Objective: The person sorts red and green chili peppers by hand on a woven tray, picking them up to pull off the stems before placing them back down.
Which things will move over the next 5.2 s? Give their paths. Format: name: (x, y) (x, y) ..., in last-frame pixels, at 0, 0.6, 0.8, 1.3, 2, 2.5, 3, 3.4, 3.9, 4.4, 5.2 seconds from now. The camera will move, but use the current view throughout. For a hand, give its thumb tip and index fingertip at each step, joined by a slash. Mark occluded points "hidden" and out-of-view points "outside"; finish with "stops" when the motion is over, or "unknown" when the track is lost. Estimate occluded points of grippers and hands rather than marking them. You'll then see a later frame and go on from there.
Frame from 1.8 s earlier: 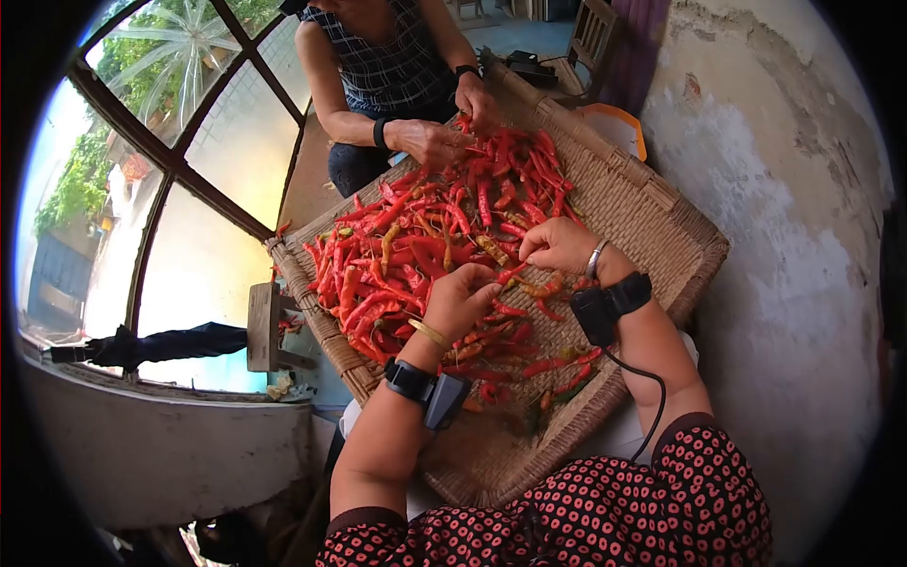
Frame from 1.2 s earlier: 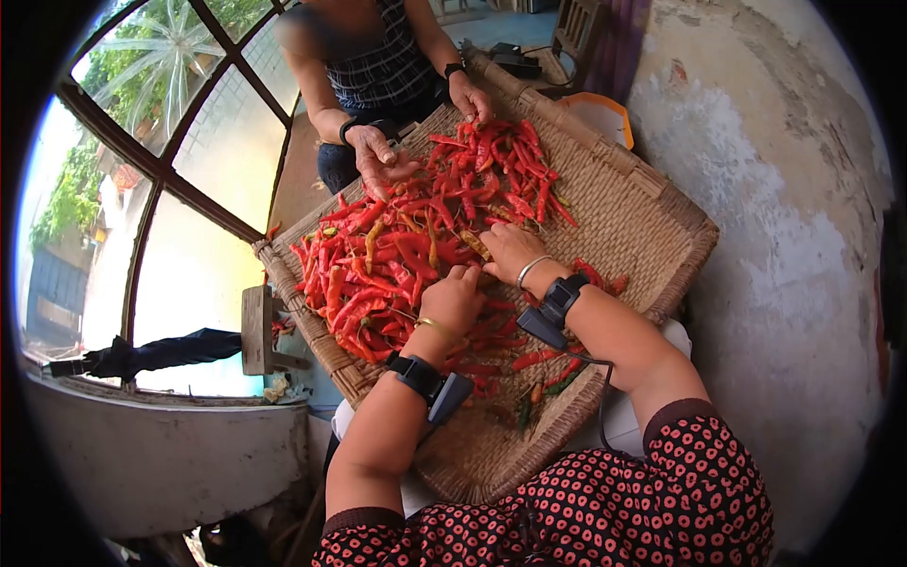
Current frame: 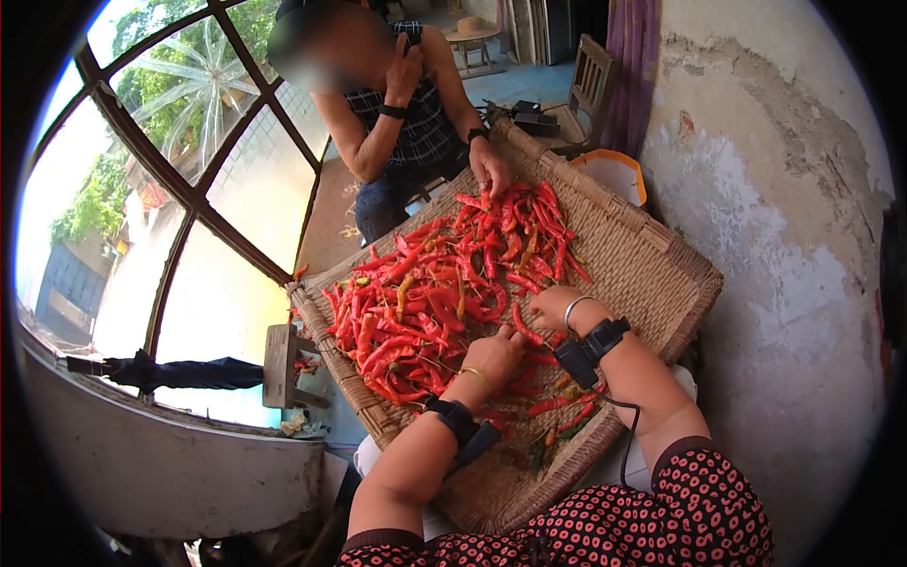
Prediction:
red chili pepper: hidden (514, 312) (515, 318) (528, 284) (528, 284) (528, 284) hidden hidden hidden hidden hidden
left hand: (520, 355)/(517, 338) (514, 333)/(510, 317) (517, 335)/(513, 318) (488, 336)/(491, 318) (513, 372)/(514, 356) (501, 334)/(497, 330) (492, 329)/(451, 278) (492, 331)/(452, 279) (491, 332)/(454, 279) (490, 333)/(453, 279) (485, 334)/(480, 311)
right hand: (535, 324)/(533, 310) (517, 322)/(506, 322) (517, 331)/(510, 326) (528, 353)/(522, 343) (551, 245)/(548, 232) (510, 333)/(503, 314) (525, 320)/(515, 256) (519, 325)/(512, 260) (519, 321)/(515, 259) (519, 320)/(516, 262) (520, 352)/(529, 329)

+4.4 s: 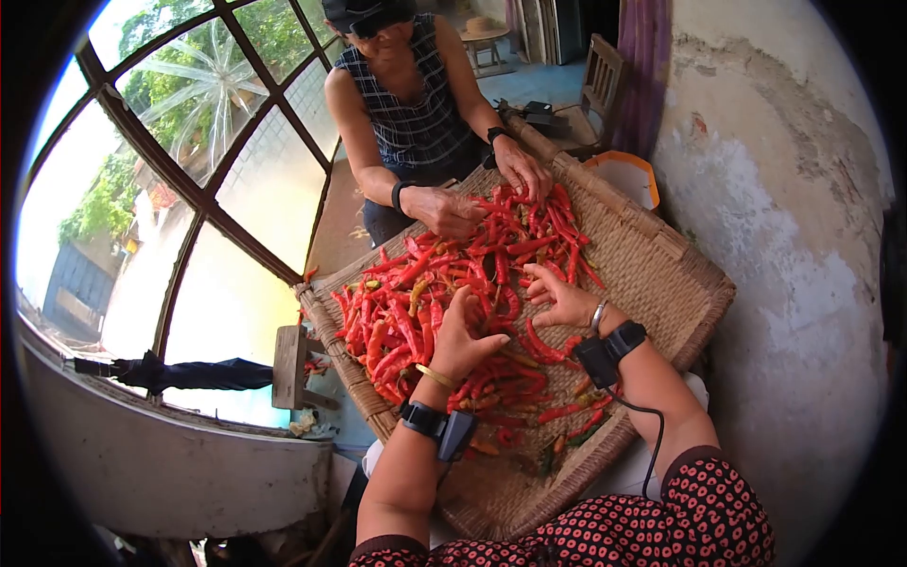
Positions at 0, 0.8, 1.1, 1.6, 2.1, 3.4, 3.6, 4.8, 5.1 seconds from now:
curved red chili pepper: hidden hidden (514, 327) (524, 260) (524, 260) (524, 260) (524, 260) hidden hidden
slim red chili pepper: hidden hidden hidden hidden hidden hidden hidden (528, 328) (550, 272)
left hand: (501, 340)/(464, 285) (496, 341)/(491, 318) (506, 344)/(500, 333) (520, 352)/(529, 350) (514, 334)/(512, 320) (532, 350)/(532, 348) (531, 350)/(532, 345) (504, 336)/(495, 329) (512, 365)/(504, 354)
right hand: (531, 328)/(528, 267) (531, 359)/(540, 336) (541, 341)/(532, 321) (561, 246)/(553, 238) (531, 359)/(537, 350) (560, 267)/(569, 253) (524, 324)/(541, 317) (535, 309)/(536, 314) (554, 277)/(554, 272)

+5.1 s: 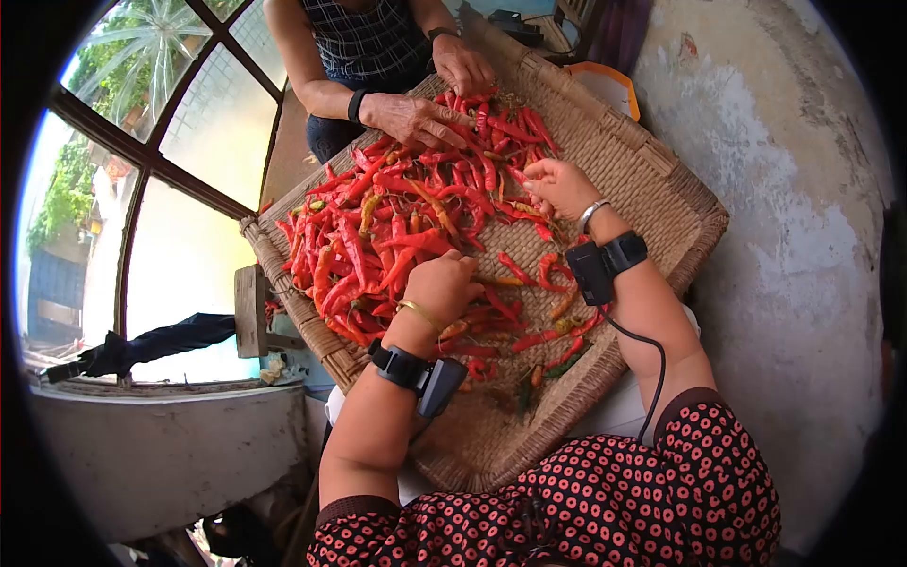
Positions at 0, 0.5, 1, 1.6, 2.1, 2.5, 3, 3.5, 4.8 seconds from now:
plump red chili pepper: hidden hidden (487, 270) (469, 253) (487, 277) (488, 259) hidden hidden hidden
left hand: (479, 287)/(468, 274) (450, 252)/(445, 224) (473, 276)/(471, 268) (459, 259)/(461, 249) (480, 279)/(479, 271) (479, 267)/(468, 272) (421, 237)/(407, 220) (462, 277)/(458, 260) (484, 322)/(484, 312)
right hand: (525, 184)/(524, 179) (527, 227)/(542, 220) (494, 241)/(498, 230) (528, 177)/(528, 171) (546, 211)/(540, 203) (500, 204)/(499, 192) (517, 177)/(514, 178) (477, 260)/(474, 245) (524, 228)/(524, 223)

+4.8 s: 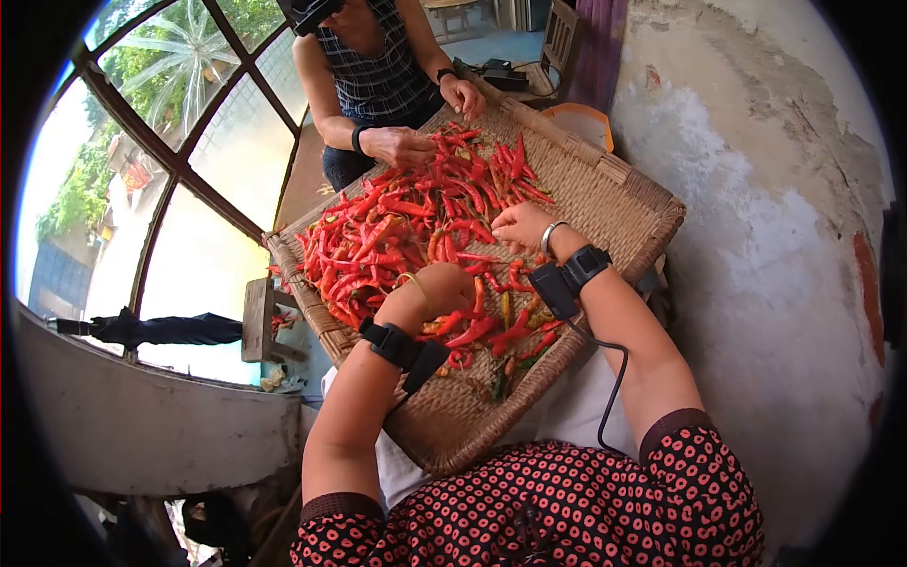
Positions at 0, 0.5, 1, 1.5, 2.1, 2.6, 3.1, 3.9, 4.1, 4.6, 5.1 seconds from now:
red chili pepper: hidden hidden hidden hidden hidden (496, 273) (498, 239) hidden hidden hidden hidden
red chili pepper: hidden hidden hidden hidden hidden hidden hidden (492, 226) (494, 239) (512, 199) hidden
left hand: (461, 310)/(461, 303) (460, 256)/(461, 247) (465, 265)/(469, 246) (469, 229)/(466, 234) (500, 320)/(509, 287) (497, 277)/(500, 269) (498, 242)/(490, 209) (489, 247)/(485, 242) (492, 246)/(485, 241) (480, 316)/(471, 299) (484, 315)/(484, 303)
right hand: (494, 231)/(496, 230) (486, 268)/(488, 271) (490, 212)/(491, 201) (498, 219)/(501, 213) (503, 212)/(505, 205) (510, 208)/(511, 204) (502, 208)/(504, 201) (494, 229)/(493, 218) (494, 246)/(494, 240) (507, 207)/(509, 187) (489, 241)/(487, 230)

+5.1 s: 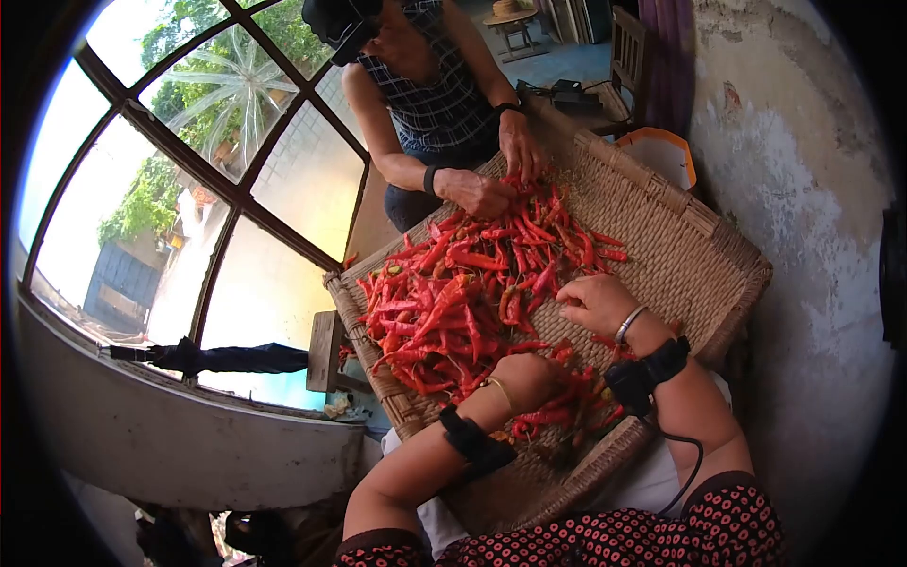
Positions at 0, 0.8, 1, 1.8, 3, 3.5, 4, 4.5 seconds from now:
left hand: (553, 388)/(555, 373) (541, 345)/(540, 319) (543, 349)/(542, 320) (536, 339)/(534, 326) (535, 356)/(532, 339) (550, 377)/(547, 362) (522, 320)/(523, 322) (528, 402)/(519, 384)
right hand: (564, 313)/(563, 298) (563, 343)/(559, 332) (564, 330)/(556, 330) (550, 368)/(557, 353) (572, 276)/(572, 263) (577, 347)/(572, 337) (565, 278)/(569, 269) (573, 269)/(572, 268)

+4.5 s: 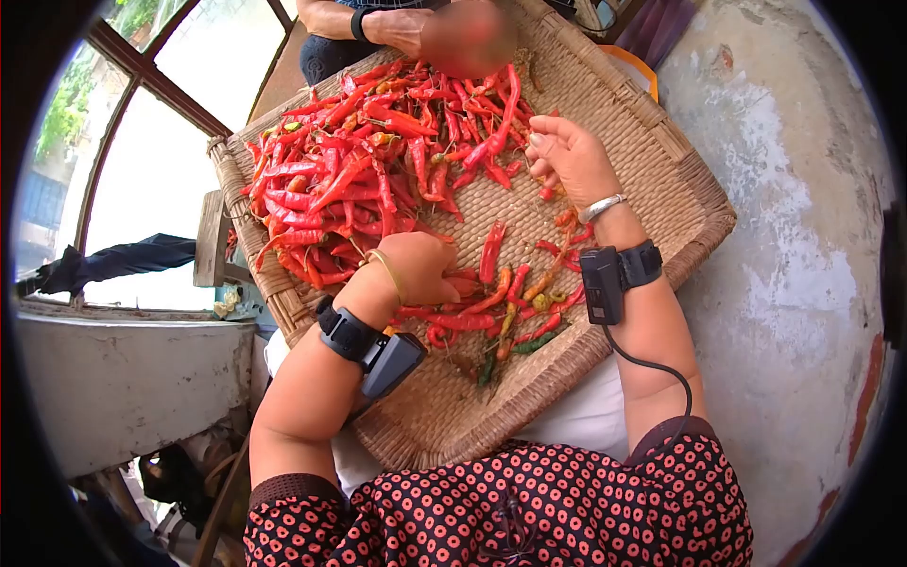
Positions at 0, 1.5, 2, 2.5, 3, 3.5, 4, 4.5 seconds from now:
small orange-red chili pepper: hidden hidden hidden hidden (502, 214) (526, 135) hidden hidden
left hand: (450, 298)/(438, 274) (452, 283)/(446, 273) (467, 265)/(463, 255) (517, 307)/(492, 294) (490, 230)/(481, 229) (463, 222)/(458, 177) (425, 170)/(414, 123) (454, 233)/(450, 211)
right hand: (532, 137)/(528, 138) (501, 230)/(486, 197) (531, 224)/(527, 221) (504, 181)/(509, 165) (505, 226)/(500, 214) (524, 150)/(532, 121) (514, 160)/(516, 146) (497, 205)/(496, 188)

